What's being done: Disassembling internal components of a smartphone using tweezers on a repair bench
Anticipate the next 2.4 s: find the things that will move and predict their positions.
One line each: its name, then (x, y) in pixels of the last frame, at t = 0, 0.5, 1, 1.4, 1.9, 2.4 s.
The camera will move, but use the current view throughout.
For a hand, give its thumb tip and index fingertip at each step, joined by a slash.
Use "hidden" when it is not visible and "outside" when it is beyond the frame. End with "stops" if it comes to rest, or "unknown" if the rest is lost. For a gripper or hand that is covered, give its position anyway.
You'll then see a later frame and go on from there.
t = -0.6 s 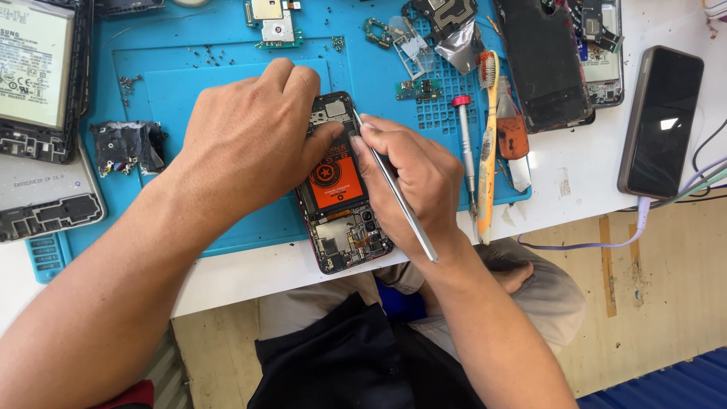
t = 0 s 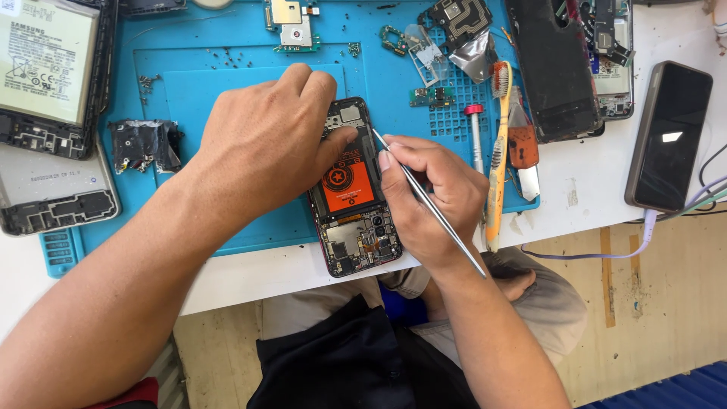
silver metal tweezers: (429, 203) (413, 200) (406, 179) (451, 172) (441, 177) (421, 174)
right hand: (386, 153)/(390, 154) (376, 148)/(376, 144) (364, 128)/(369, 121) (405, 122)/(407, 119) (382, 130)/(385, 130) (371, 126)/(374, 126)

